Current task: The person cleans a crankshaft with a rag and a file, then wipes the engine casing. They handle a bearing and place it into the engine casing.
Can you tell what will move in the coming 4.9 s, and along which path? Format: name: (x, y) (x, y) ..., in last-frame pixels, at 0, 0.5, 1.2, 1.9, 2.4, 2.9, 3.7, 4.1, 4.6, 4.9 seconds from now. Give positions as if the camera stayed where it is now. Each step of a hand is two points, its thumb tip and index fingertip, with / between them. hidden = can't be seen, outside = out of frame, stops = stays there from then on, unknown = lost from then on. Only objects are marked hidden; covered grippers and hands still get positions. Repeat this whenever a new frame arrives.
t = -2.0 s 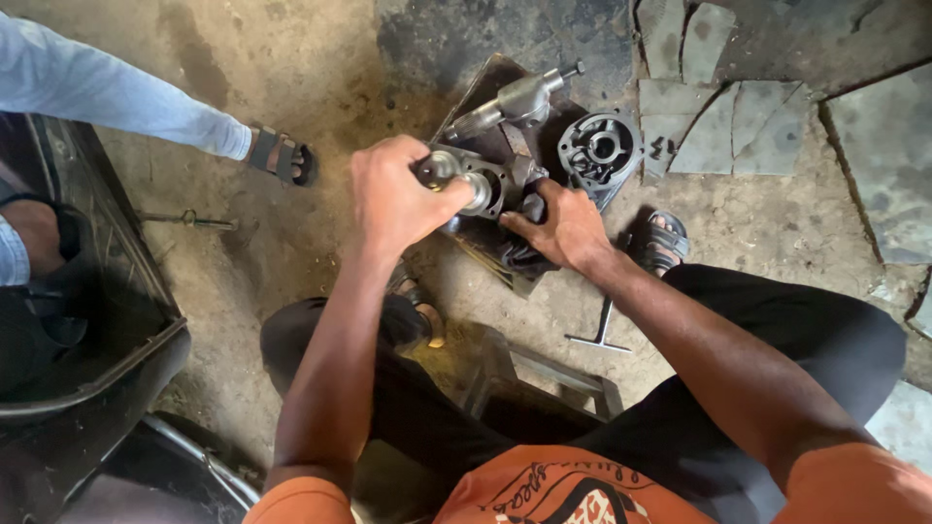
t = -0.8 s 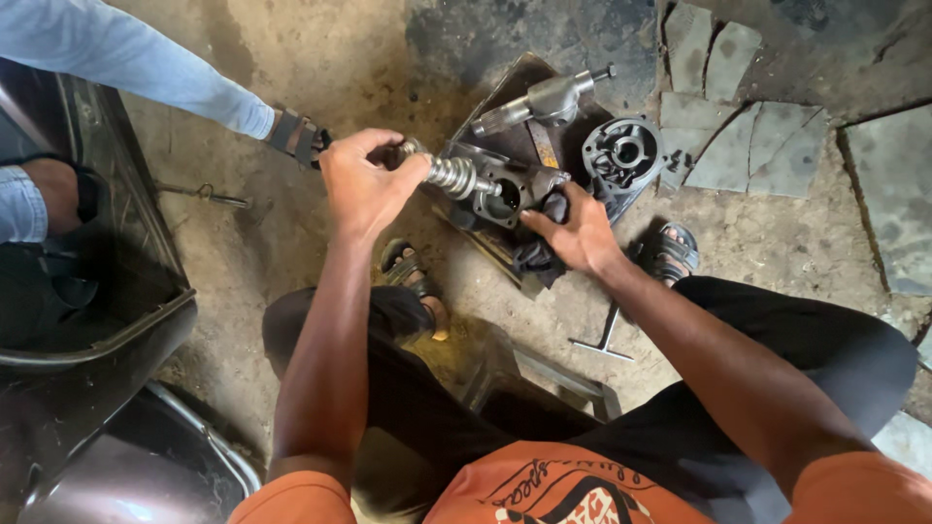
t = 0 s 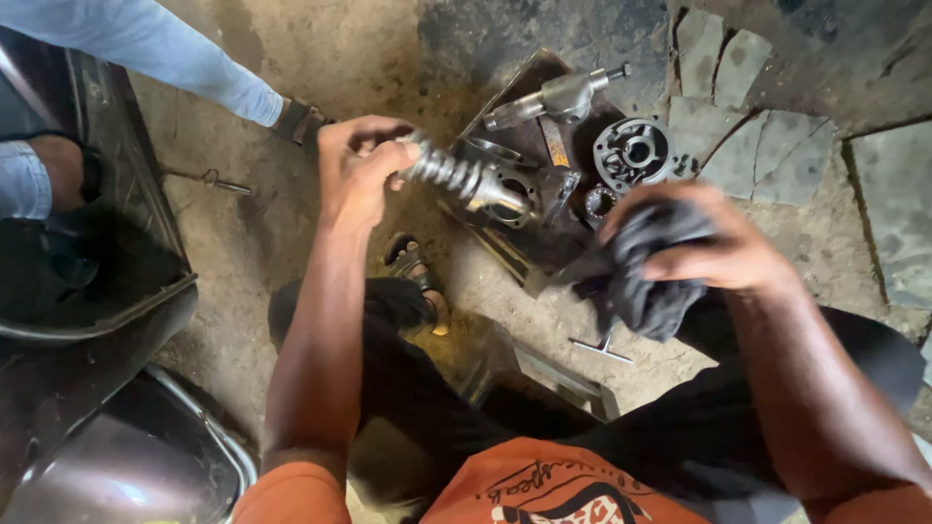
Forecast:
steel crankshaft: (454, 175) (521, 193) (509, 199) (512, 225) (509, 193) (513, 206) (520, 220) (530, 194) (533, 189) (539, 190)
dark grey rag: (648, 266) (561, 231) (554, 236) (557, 254) (643, 169) (581, 210) (566, 254) (580, 221) (582, 217) (580, 253)
left hand: (409, 146)/(410, 133) (517, 177)/(510, 172) (506, 171)/(514, 179) (499, 166)/(514, 183) (459, 137)/(466, 159) (487, 154)/(491, 173) (509, 177)/(516, 166) (549, 178)/(538, 170) (553, 191)/(538, 157) (545, 202)/(545, 141)
right hand: (632, 269)/(609, 236) (549, 266)/(567, 195) (553, 269)/(547, 225) (570, 269)/(564, 226) (632, 191)/(630, 150) (550, 264)/(556, 227) (528, 288)/(523, 212) (537, 253)/(570, 177) (539, 245)/(579, 176) (571, 234)/(564, 195)

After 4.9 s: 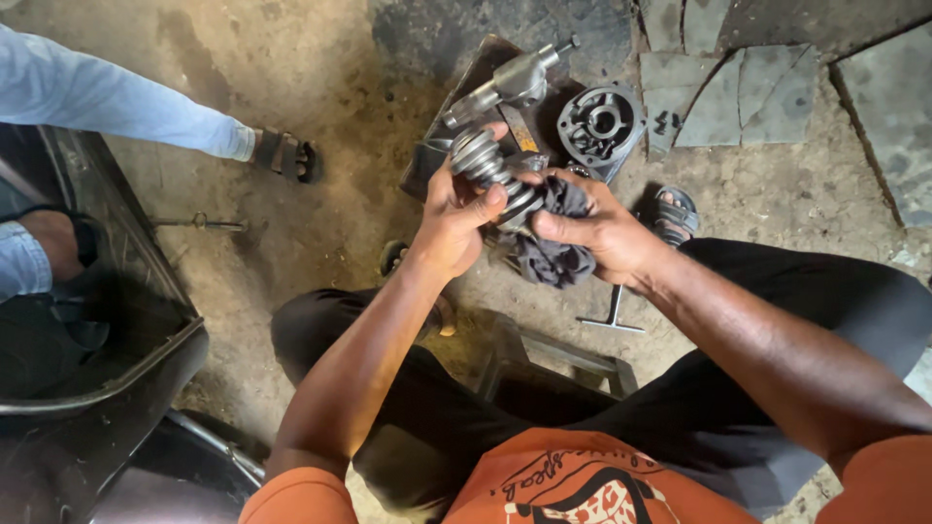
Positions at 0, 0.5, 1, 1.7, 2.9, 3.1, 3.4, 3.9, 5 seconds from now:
steel crankshaft: (498, 180) (481, 183) (479, 177) (490, 182) (487, 173) (485, 183) (474, 182) (482, 184) (474, 189)
dark grey rag: (553, 237) (573, 212) (559, 235) (578, 256) (556, 234) (553, 225) (552, 202) (539, 226) (552, 230)
left hand: (504, 193)/(498, 129) (459, 167)/(474, 109) (481, 165)/(465, 123) (490, 172)/(480, 121) (484, 162)/(473, 102) (478, 154)/(478, 130) (466, 145)/(470, 133) (479, 149)/(487, 150) (467, 163)/(467, 143)
right hand: (539, 219)/(530, 180) (549, 189)/(548, 180) (534, 235)/(529, 210) (535, 232)/(537, 224) (530, 236)/(542, 207) (521, 234)/(540, 211) (538, 206)/(544, 198) (515, 232)/(526, 207) (519, 232)/(522, 208)

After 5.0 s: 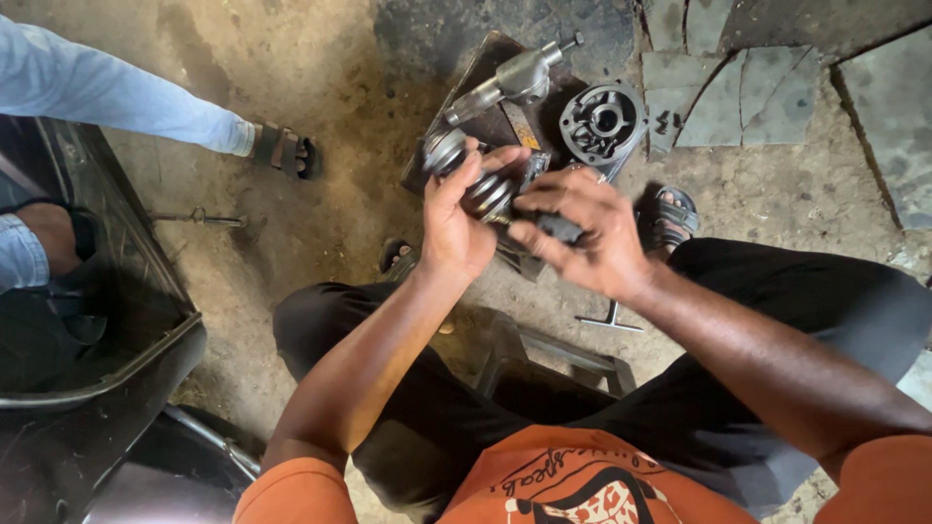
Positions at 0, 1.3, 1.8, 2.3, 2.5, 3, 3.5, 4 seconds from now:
steel crankshaft: (479, 185) (488, 187) (482, 188) (457, 171) (470, 177) (476, 191) (476, 193) (460, 197)
dark grey rag: (556, 227) (546, 252) (557, 238) (545, 247) (547, 249) (546, 281) (540, 294) (561, 177)
left hand: (472, 159)/(473, 139) (510, 175)/(501, 150) (493, 161)/(497, 151) (472, 148)/(460, 138) (486, 156)/(471, 138) (487, 176)/(500, 144) (476, 177)/(501, 147) (465, 193)/(473, 169)
right hand: (523, 229)/(527, 204) (514, 246)/(515, 236) (526, 228)/(533, 231) (509, 263)/(512, 242) (513, 259)/(523, 236) (525, 270)/(514, 244) (522, 272)/(514, 252) (582, 190)/(578, 113)

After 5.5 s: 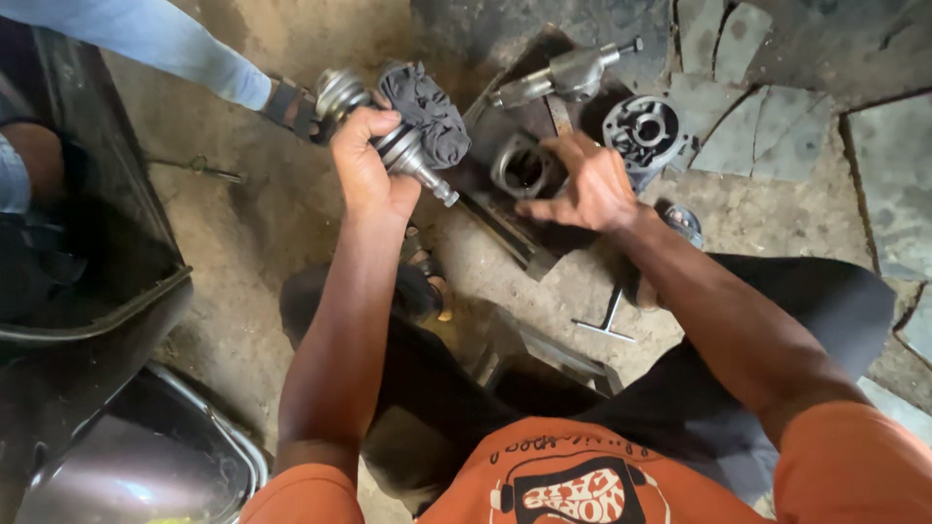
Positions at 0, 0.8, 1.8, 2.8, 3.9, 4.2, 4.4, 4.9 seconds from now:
steel crankshaft: (384, 137) (424, 161) (431, 159) (439, 155) (439, 148) (440, 138) (445, 127) (498, 101)
dark grey rag: (427, 114) (456, 154) (463, 153) (467, 147) (470, 129) (479, 127) (484, 111) (562, 71)
flat rusty file with orange paint: (561, 119) (561, 119) (559, 141) (547, 137) (566, 235) (578, 258) (593, 240) (792, 199)
grey metal engine casing: (529, 167) (503, 190) (515, 182) stops
left hand: (383, 115)/(379, 101) (432, 150)/(431, 142) (437, 138)/(436, 128) (447, 135)/(444, 125) (443, 126)/(441, 119) (448, 118)/(444, 107) (450, 112)/(445, 97) (503, 87)/(492, 44)
right hand: (525, 207)/(553, 138) (489, 249)/(528, 156) (574, 164)/(578, 153) (556, 189)/(570, 177) (565, 256)/(579, 231) (588, 293)/(577, 258) (601, 279)/(588, 248) (727, 188)/(738, 132)

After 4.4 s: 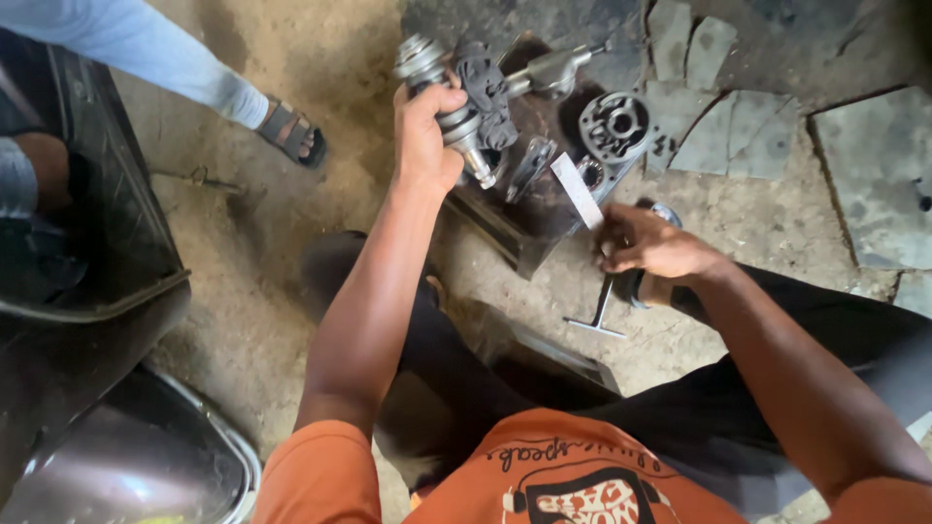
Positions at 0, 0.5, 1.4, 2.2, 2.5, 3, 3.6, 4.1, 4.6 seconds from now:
steel crankshaft: (449, 112) (501, 79) (539, 70) (552, 72) (551, 71) (547, 77) stops
dark grey rag: (486, 96) (561, 50) (586, 46) (595, 51) (597, 50) (594, 57) stops
flat rusty file with orange paint: (591, 213) (744, 140) (758, 170) (756, 173) (770, 168) (748, 193) stops
left hand: (454, 97)/(449, 83) (505, 64)/(495, 25) (554, 24)/(531, 19) (573, 32)/(553, 23) (574, 37)/(562, 20) (564, 44)/(548, 23) (561, 51)/(553, 25) stops
right hand: (598, 263)/(586, 233) (717, 158)/(726, 107) (663, 166)/(686, 133) (655, 155)/(668, 144) (671, 152)/(679, 143) (647, 169)/(655, 144) stops

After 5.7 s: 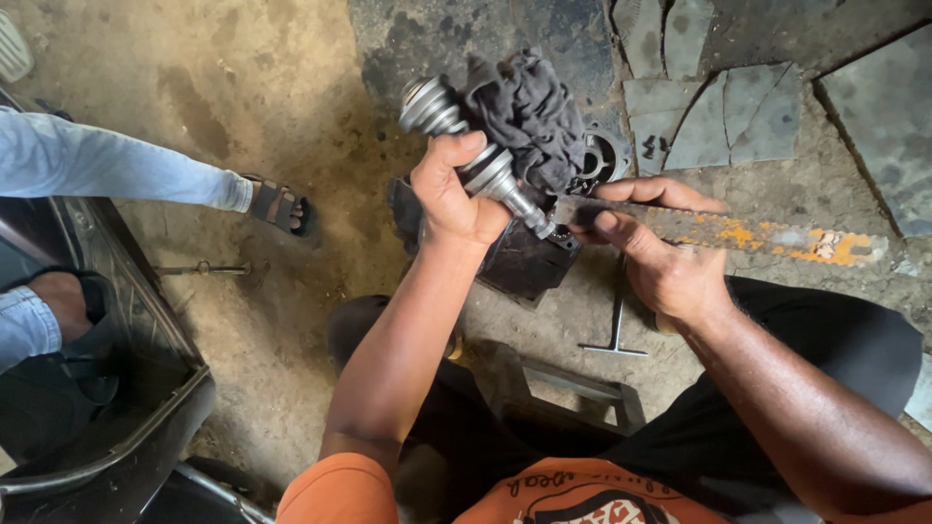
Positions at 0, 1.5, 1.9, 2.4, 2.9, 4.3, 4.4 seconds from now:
dark grey rag: (527, 116) (533, 129) stops
flat rusty file with orange paint: (719, 233) (721, 258) (722, 252) (716, 263) (702, 266) (698, 273) (698, 275)
left hand: (472, 141)/(471, 110) (489, 138)/(484, 99) (487, 138)/(478, 101) (492, 142)/(486, 100) (471, 138)/(475, 116) (497, 120)/(482, 105) (501, 122)/(484, 105)
right hand: (609, 217)/(607, 197) (595, 232)/(605, 221) (596, 231)/(606, 217) (592, 236)/(603, 222) (580, 236)/(593, 221) stops

